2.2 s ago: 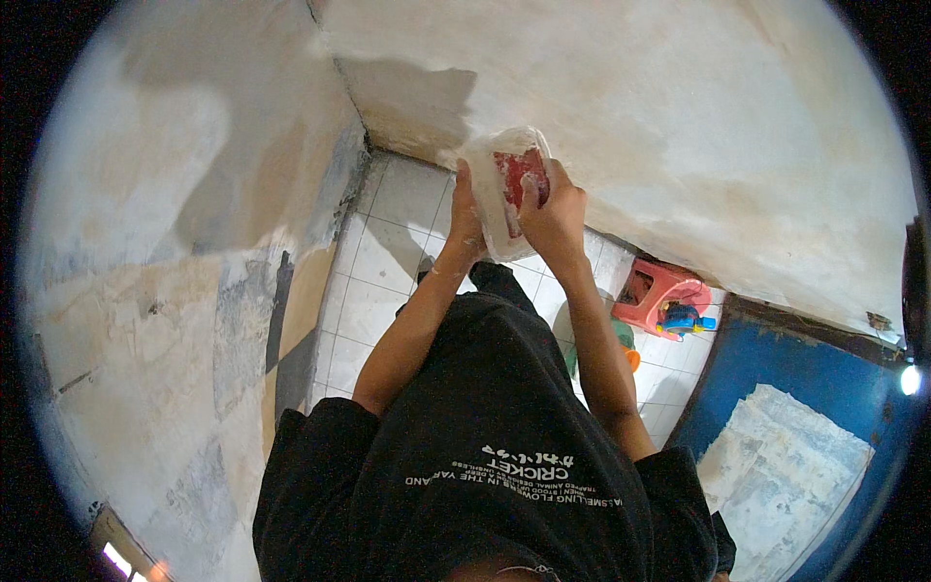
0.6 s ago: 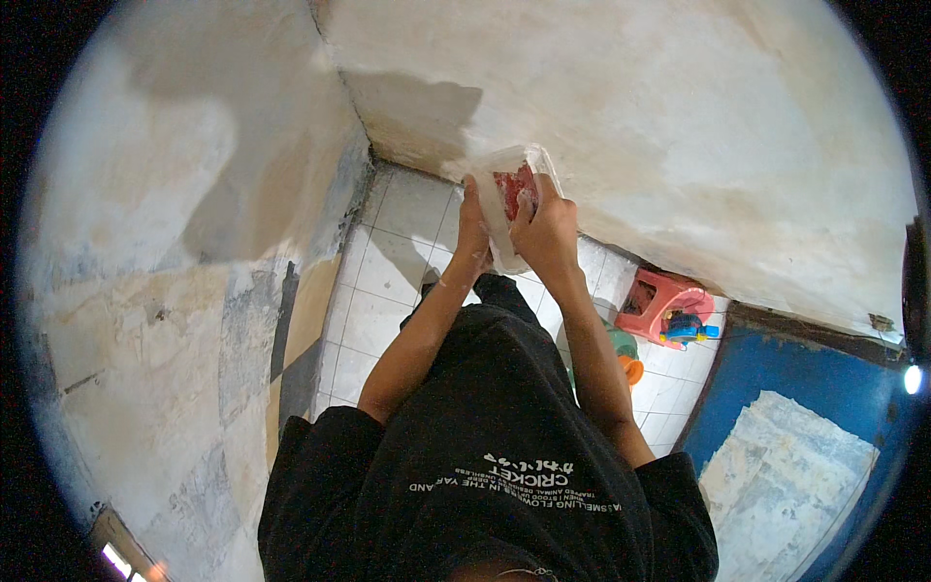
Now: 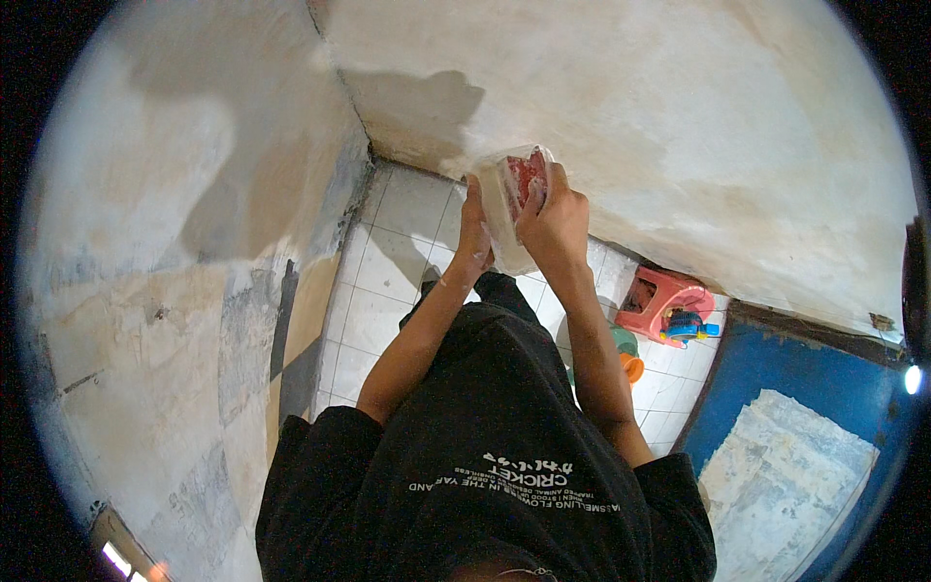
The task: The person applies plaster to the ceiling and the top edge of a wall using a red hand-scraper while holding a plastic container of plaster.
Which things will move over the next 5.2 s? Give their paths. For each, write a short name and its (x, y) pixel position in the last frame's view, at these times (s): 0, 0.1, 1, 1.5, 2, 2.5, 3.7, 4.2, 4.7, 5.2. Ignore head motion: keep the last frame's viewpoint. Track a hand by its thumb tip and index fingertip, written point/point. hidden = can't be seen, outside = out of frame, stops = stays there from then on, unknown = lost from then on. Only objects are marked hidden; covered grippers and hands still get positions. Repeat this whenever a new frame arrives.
red hand scraper: (527, 179) (519, 188) (512, 187) (514, 194) (527, 193) (524, 196) (516, 204) (510, 196) (517, 196) (511, 201)
right hand: (534, 185)/(539, 170) (527, 192)/(532, 180) (525, 193)/(527, 175) (510, 194)/(527, 179) (535, 196)/(540, 177) (530, 202)/(536, 184) (525, 208)/(529, 192) (518, 201)/(523, 186) (527, 199)/(532, 180) (520, 205)/(523, 190)

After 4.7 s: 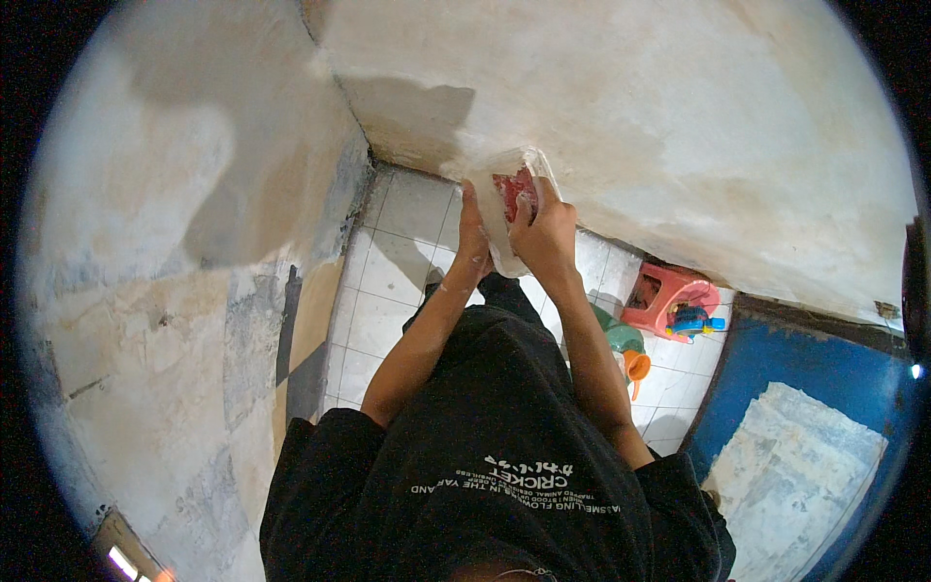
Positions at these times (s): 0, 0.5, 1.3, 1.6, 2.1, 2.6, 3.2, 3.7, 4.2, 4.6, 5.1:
right hand: (524, 197)/(530, 178) (517, 203)/(520, 188) (534, 198)/(539, 186) (537, 207)/(539, 194) (534, 212)/(536, 196) (529, 199)/(532, 186) (524, 205)/(525, 187) (525, 199)/(527, 186) (527, 200)/(528, 181) (525, 197)/(529, 177) (534, 203)/(538, 190)

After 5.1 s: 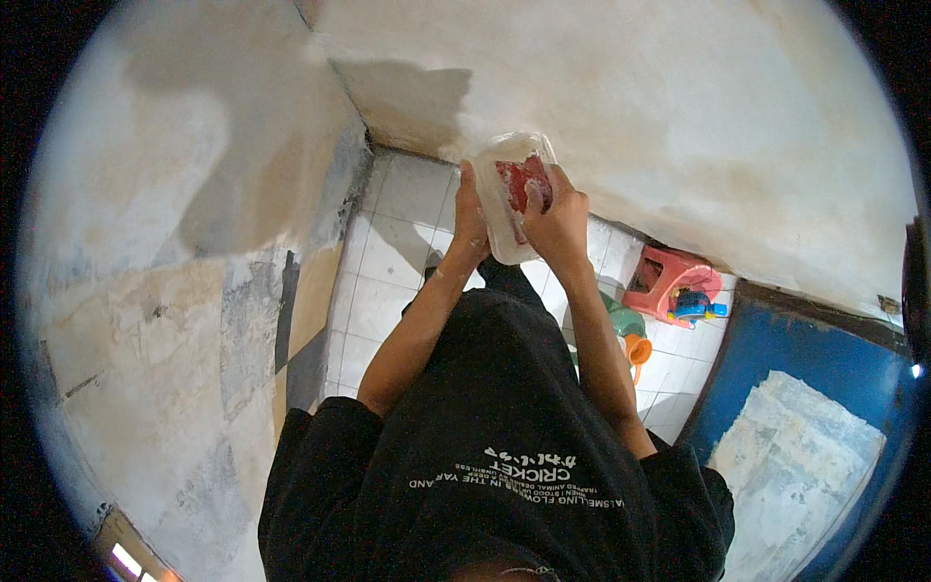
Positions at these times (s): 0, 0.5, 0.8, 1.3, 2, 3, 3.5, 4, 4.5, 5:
red hand scraper: (522, 183) (525, 190) (522, 179) (521, 185) (541, 168) (524, 177) (524, 181) (526, 181) (516, 187) (517, 189)
right hand: (534, 186)/(538, 172) (534, 194)/(538, 185) (533, 184)/(535, 170) (537, 188)/(539, 176) (548, 172)/(551, 160) (533, 177)/(537, 157) (535, 187)/(538, 172) (535, 186)/(539, 169) (527, 196)/(533, 178) (522, 195)/(531, 180)

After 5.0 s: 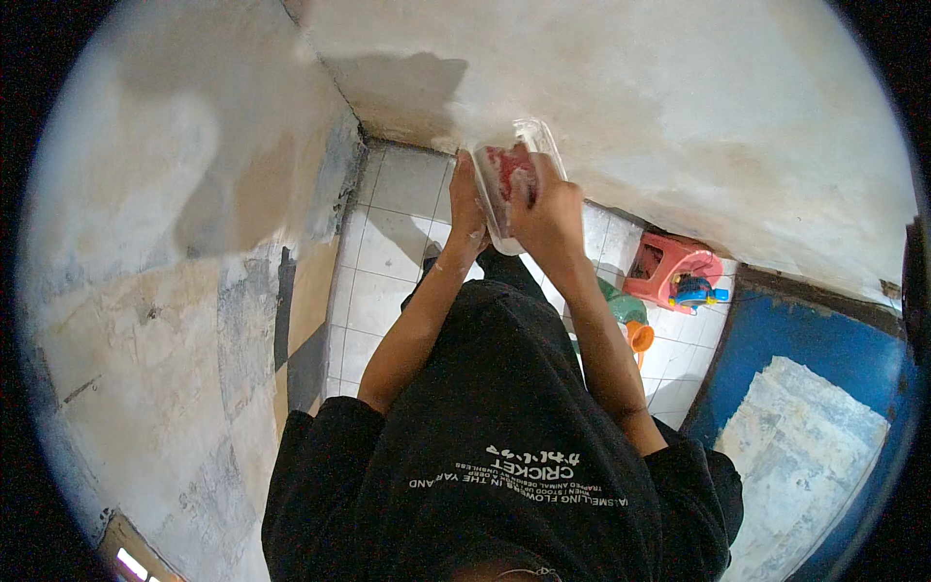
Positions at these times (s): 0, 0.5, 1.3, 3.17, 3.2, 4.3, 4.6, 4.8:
clear plastic plaster container: (515, 185) (515, 183) (514, 180) (504, 172) (504, 171) (504, 168) (503, 173) (508, 176)
red hand scraper: (511, 172) (541, 177) (523, 178) (501, 157) (499, 158) (500, 164) (525, 162) (507, 173)
left hand: (459, 153)/(492, 150) (463, 151)/(494, 142) (456, 169)/(483, 151) (441, 165)/(468, 150) (441, 165)/(468, 150) (441, 163)/(466, 147) (447, 161)/(477, 149) (451, 163)/(478, 152)
right hand: (516, 178)/(525, 162) (554, 177)/(561, 172) (546, 212)/(538, 177) (516, 197)/(516, 165) (515, 196)/(515, 164) (517, 199)/(510, 166) (536, 189)/(530, 164) (525, 195)/(521, 177)

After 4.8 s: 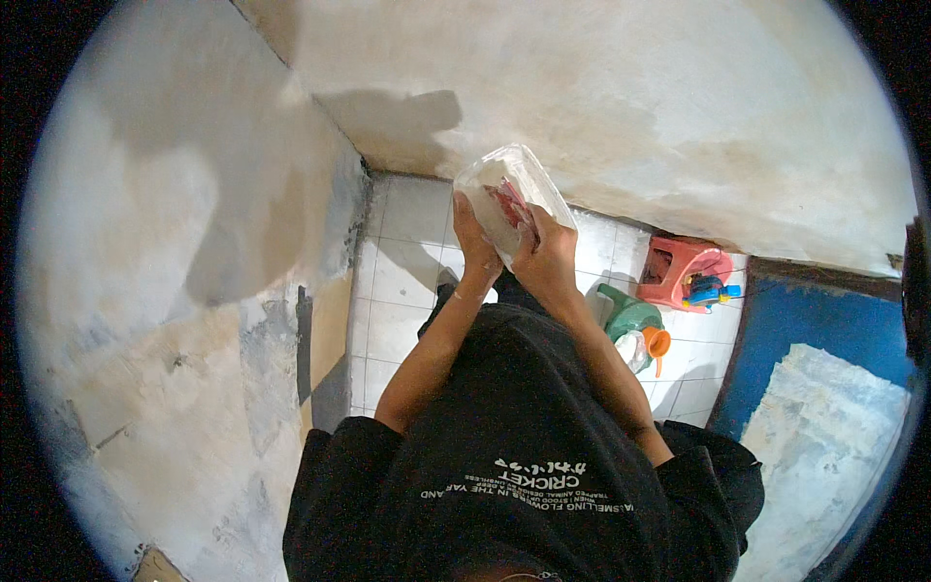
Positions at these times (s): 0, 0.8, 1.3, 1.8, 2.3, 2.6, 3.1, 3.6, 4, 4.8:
clear plastic plaster container: (512, 205) (522, 211) (522, 212) (523, 209) (540, 193) (550, 193) (547, 183) (495, 203) (492, 220) (493, 233)
red hand scraper: (511, 205) (517, 206) (518, 198) (504, 199) (541, 178) (554, 178) (592, 181) (595, 144) (598, 167) (612, 146)
left hand: (456, 197)/(481, 183) (464, 193)/(493, 178) (467, 194)/(496, 180) (465, 188)/(496, 180) (487, 165)/(515, 161) (505, 164)/(529, 166) (506, 151)/(529, 147) (453, 187)/(473, 176) (452, 208)/(467, 191) (450, 221)/(471, 204)
right hand: (530, 226)/(524, 208) (527, 228)/(534, 182) (534, 217)/(533, 188) (522, 219)/(516, 194) (548, 190)/(555, 163) (566, 181)/(573, 170) (616, 182)/(606, 183) (602, 148)/(596, 138) (607, 166)/(594, 159) (622, 149)/(614, 138)

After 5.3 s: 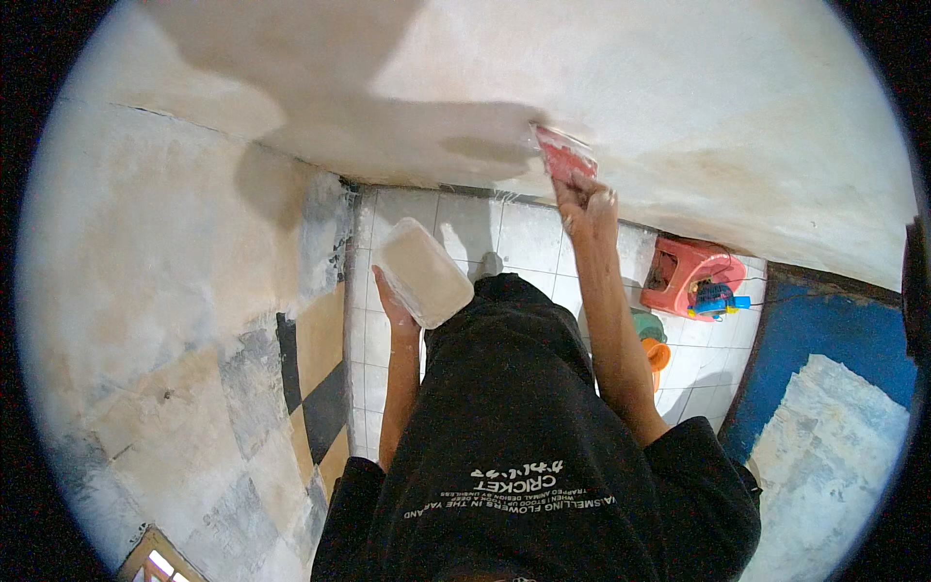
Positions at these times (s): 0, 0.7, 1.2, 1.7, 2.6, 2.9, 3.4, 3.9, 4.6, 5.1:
clear plastic plaster container: (422, 272) (423, 278) (423, 278) (418, 284) (425, 278) (425, 278) (427, 273) (420, 280) (415, 288) (419, 292)
red hand scraper: (566, 157) (548, 163) (563, 166) (559, 169) (538, 155) (539, 192) (569, 168) (587, 175) (559, 198) (580, 186)
left hand: (373, 271)/(402, 245) (377, 274)/(400, 250) (374, 274)/(399, 250) (368, 281)/(395, 257) (375, 272)/(401, 247) (376, 273)/(402, 251) (381, 266)/(406, 248) (375, 275)/(400, 254) (367, 286)/(394, 262) (372, 287)/(398, 264)
right hand: (576, 173)/(568, 163) (560, 169)/(554, 156) (571, 163)/(561, 150) (562, 183)/(559, 170) (546, 154)/(545, 142) (544, 197)/(543, 181) (569, 192)/(573, 169) (593, 196)/(590, 181) (567, 199)/(563, 186) (587, 198)/(582, 185)

